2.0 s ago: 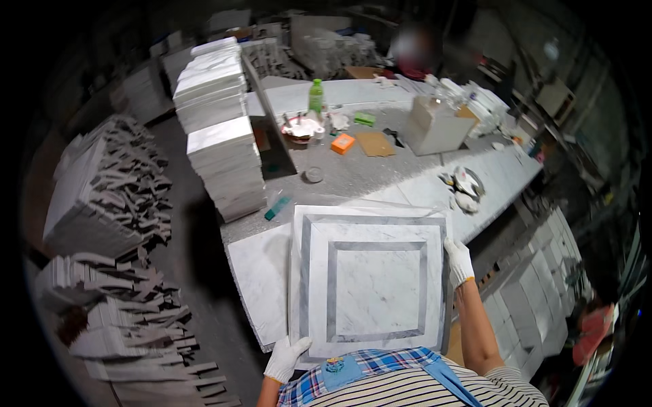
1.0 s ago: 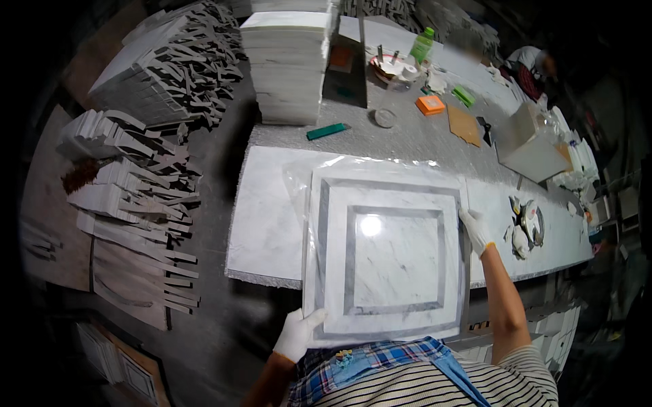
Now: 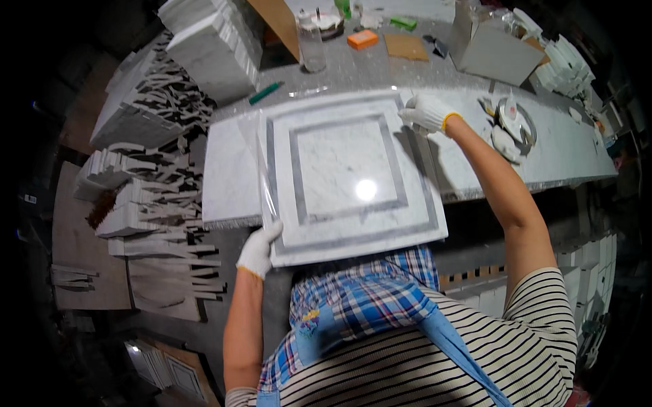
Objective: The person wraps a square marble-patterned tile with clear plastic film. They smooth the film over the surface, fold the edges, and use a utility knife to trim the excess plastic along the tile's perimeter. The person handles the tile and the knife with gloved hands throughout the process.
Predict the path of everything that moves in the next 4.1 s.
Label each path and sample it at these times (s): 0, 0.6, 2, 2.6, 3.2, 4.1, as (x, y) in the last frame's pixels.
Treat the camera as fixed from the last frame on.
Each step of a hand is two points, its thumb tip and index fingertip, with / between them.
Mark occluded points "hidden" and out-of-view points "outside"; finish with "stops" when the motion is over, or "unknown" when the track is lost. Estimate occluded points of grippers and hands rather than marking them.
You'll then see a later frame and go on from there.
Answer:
left hand: (280, 224)/(288, 221) (243, 232)/(273, 234) (264, 238)/(286, 231) (263, 245)/(279, 236) (264, 250)/(282, 246) (265, 255)/(286, 244)
right hand: (402, 115)/(411, 121) (446, 209)/(445, 198) (398, 245)/(401, 218) (382, 255)/(371, 234) (384, 250)/(372, 238) (378, 240)/(365, 230)

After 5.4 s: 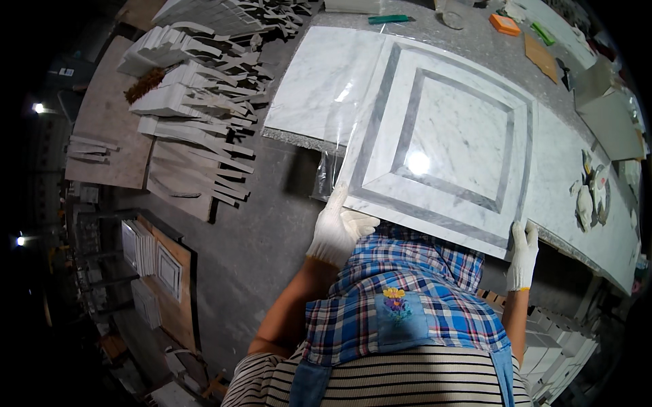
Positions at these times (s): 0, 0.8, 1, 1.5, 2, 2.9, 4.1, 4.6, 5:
square marble tile with gray borders and clear film: (455, 135) (458, 132) (465, 135) (453, 131) (457, 129) (457, 120) (451, 112) stops
small translucent glue bottle with red label: (600, 177) (600, 177) (600, 177) (600, 177) (594, 179) (597, 176) (415, 136) (396, 140) (392, 141)
left hand: (341, 183)/(365, 186) (355, 192)/(367, 192) (356, 193)/(361, 194) (353, 190)/(362, 186) (349, 176)/(361, 178) (351, 151)/(359, 158) (369, 159)/(375, 161) stops
right hand: (518, 224)/(521, 218) (514, 220)/(530, 206) (520, 230)/(530, 222) (601, 206)/(605, 203) (594, 173)/(601, 178) (603, 174)/(610, 176) (418, 143)/(419, 132) (399, 148)/(401, 134) (392, 148)/(395, 134)

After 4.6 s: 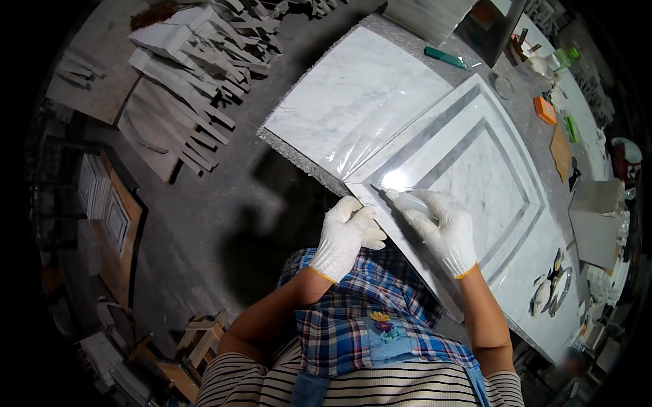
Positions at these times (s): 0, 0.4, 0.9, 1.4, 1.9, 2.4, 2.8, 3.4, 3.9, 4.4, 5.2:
small translucent glue bottle with red label: (409, 203) (404, 202) (403, 201) (404, 201) (407, 201) (406, 200) (411, 202) (418, 203) (427, 203) (438, 204) (468, 216)
right hand: (409, 214)/(415, 196) (401, 211)/(408, 193) (402, 208)/(408, 193) (402, 207)/(409, 193) (404, 206)/(410, 194) (403, 205)/(408, 194) (408, 207)/(413, 198) (415, 210)/(421, 199) (424, 210)/(427, 200) (432, 211)/(434, 202) (459, 220)/(462, 207)

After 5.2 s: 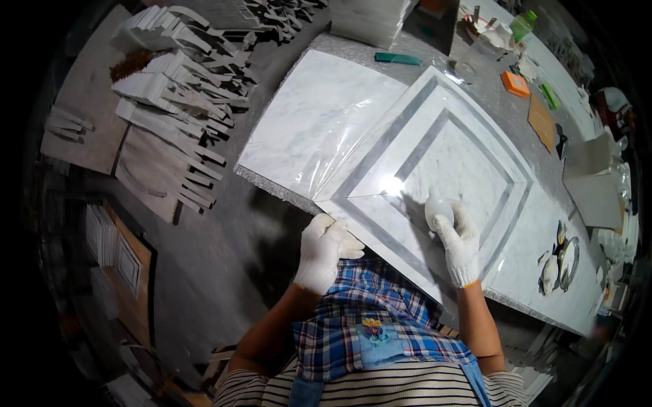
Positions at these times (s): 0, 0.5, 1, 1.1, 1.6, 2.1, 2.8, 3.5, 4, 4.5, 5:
square marble tile with gray borders and clear film: (440, 180) (452, 187) (454, 187) (453, 187) (445, 190) (437, 182) stops
small translucent glue bottle with red label: (437, 211) (524, 236) (534, 253) stops
left hand: (342, 219)/(347, 224) (351, 230)/(342, 226) (362, 235)/(342, 227) (364, 235)/(345, 228) (365, 237)/(348, 225) (364, 241)/(348, 230) (369, 246)/(345, 235) (372, 245)/(343, 233) (371, 245)/(342, 232) (370, 240)/(340, 228) (368, 239)/(340, 227)
right hand: (436, 216)/(439, 203) (509, 236)/(516, 232) (525, 246)/(532, 247) (524, 247)/(532, 249) (477, 226)/(481, 219) (327, 154)/(332, 142) (325, 157)/(327, 146) (327, 158)/(327, 145) (327, 157)/(329, 145) (327, 149)/(330, 138) (326, 148)/(334, 140)

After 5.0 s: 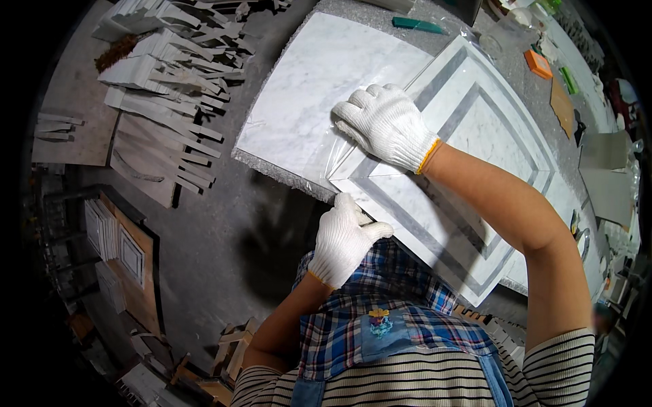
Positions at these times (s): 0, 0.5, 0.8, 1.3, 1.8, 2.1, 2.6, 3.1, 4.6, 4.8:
square marble tile with gray borders and clear film: (466, 166) (467, 167) (466, 166) (469, 167) (464, 166) (465, 166) (472, 168) (478, 175) stops
left hand: (389, 229)/(357, 215) (392, 211)/(356, 217) (393, 210)/(355, 216) (388, 232)/(355, 216) (387, 230)/(350, 209) (385, 227)/(341, 182) (392, 231)/(380, 159) (380, 229)/(378, 159) (361, 221)/(362, 150) (360, 220)/(361, 148)
right hand: (340, 127)/(349, 116) (341, 126)/(349, 117) (341, 126)/(347, 115) (342, 124)/(350, 114) (342, 125)/(350, 114) (342, 122)/(347, 111) (343, 112)/(346, 102) (439, 175)/(444, 156) (482, 279)/(466, 284) (483, 278)/(466, 284)

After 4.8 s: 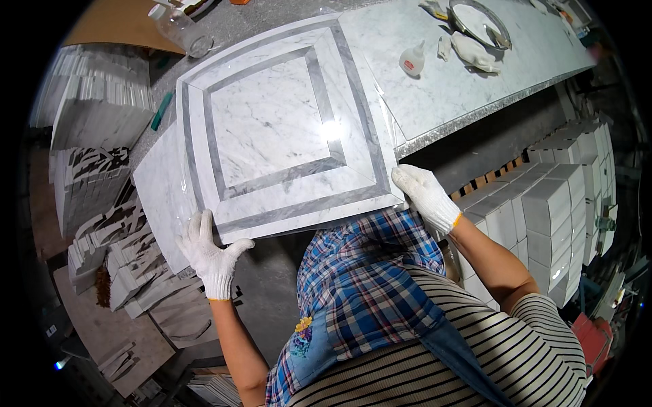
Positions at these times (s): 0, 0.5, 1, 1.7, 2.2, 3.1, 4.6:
small translucent glue bottle with red label: (413, 62) (413, 62) (413, 62) (413, 62) (413, 62) (413, 62) (376, 53)
right hand: (393, 170)/(391, 190) (390, 178)/(387, 184) (390, 177)/(398, 188) (387, 181)/(390, 185) (388, 176)/(388, 185) (426, 95)/(435, 81) (373, 56)/(382, 51)

